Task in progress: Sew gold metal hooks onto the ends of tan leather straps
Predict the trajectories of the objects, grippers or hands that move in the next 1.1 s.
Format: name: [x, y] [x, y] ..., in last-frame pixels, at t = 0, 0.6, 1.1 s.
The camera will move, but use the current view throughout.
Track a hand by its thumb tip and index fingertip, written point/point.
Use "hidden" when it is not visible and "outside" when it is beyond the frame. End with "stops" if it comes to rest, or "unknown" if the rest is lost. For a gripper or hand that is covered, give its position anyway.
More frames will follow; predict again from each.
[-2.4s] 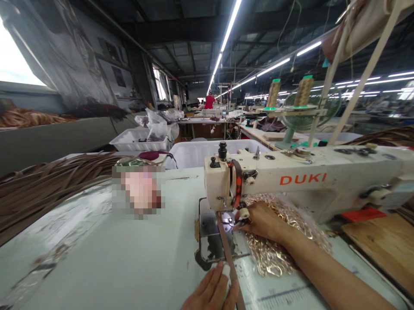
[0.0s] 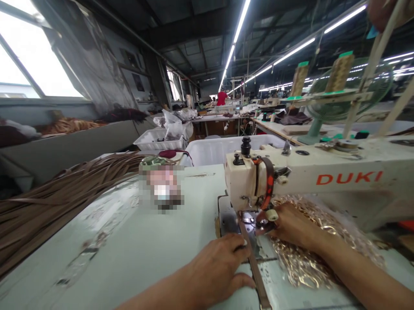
tan leather strap: [252, 258] [244, 235] [242, 227]
gold metal snap hook: hidden [251, 264] [247, 248]
left hand: [259, 288]/[257, 253] [244, 244]/[251, 242] [242, 238]/[248, 236]

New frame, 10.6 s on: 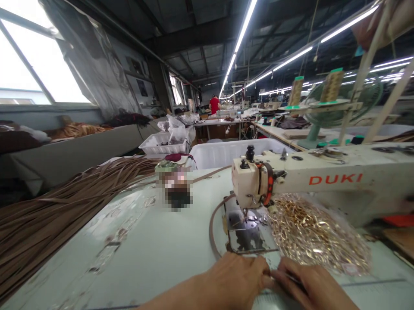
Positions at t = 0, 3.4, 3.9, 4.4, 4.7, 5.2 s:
tan leather strap: [212, 231] [179, 227] [178, 227] [180, 226] stops
left hand: [262, 283]/[260, 276] [252, 249]/[258, 241] [252, 249]/[257, 241] [255, 255]/[259, 239] [254, 255]/[255, 253] [249, 253]/[256, 248]

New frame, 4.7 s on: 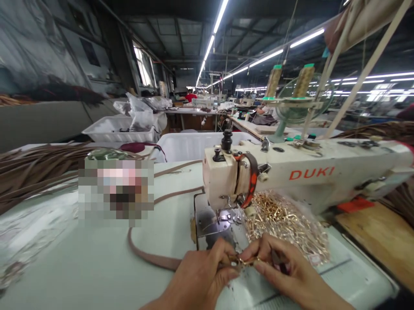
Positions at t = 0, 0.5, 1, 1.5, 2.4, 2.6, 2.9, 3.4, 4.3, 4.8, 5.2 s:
tan leather strap: [132, 243] [132, 243] [129, 245] [135, 239] [142, 223] [146, 224] [142, 226] [173, 182] hidden hidden hidden
gold metal snap hook: [248, 262] [244, 263] [244, 261] [248, 249] hidden hidden hidden [222, 236] [220, 232] stops
left hand: [231, 270]/[233, 267] [225, 267]/[233, 258] [222, 257]/[227, 257] [227, 254]/[226, 260] [219, 232]/[219, 236] [220, 230]/[219, 234] [212, 247]/[222, 241] [218, 228]/[222, 223] [212, 229]/[219, 223] [213, 229]/[219, 223] [216, 227]/[221, 221]
right hand: [255, 262]/[263, 270] [241, 266]/[232, 263] [240, 265]/[234, 268] [236, 253]/[237, 262] [238, 240]/[226, 243] [238, 238]/[227, 243] [237, 241]/[225, 245] [235, 232]/[221, 228] [223, 238]/[223, 233] [231, 233]/[224, 231] [231, 232]/[224, 231]

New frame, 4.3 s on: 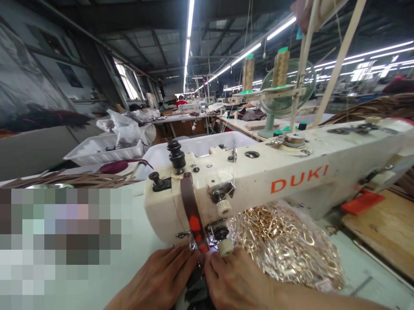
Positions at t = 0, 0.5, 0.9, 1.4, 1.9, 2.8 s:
left hand: [187, 271]/[200, 256] [188, 272]/[199, 257] [192, 268]/[201, 254] [190, 270]/[203, 255] [188, 263]/[201, 250] [194, 252]/[196, 243]
right hand: [208, 274]/[207, 266] [218, 264]/[209, 263] [219, 262]/[209, 262] [231, 250]/[224, 257] [229, 241]/[226, 247] [221, 265]/[205, 260]

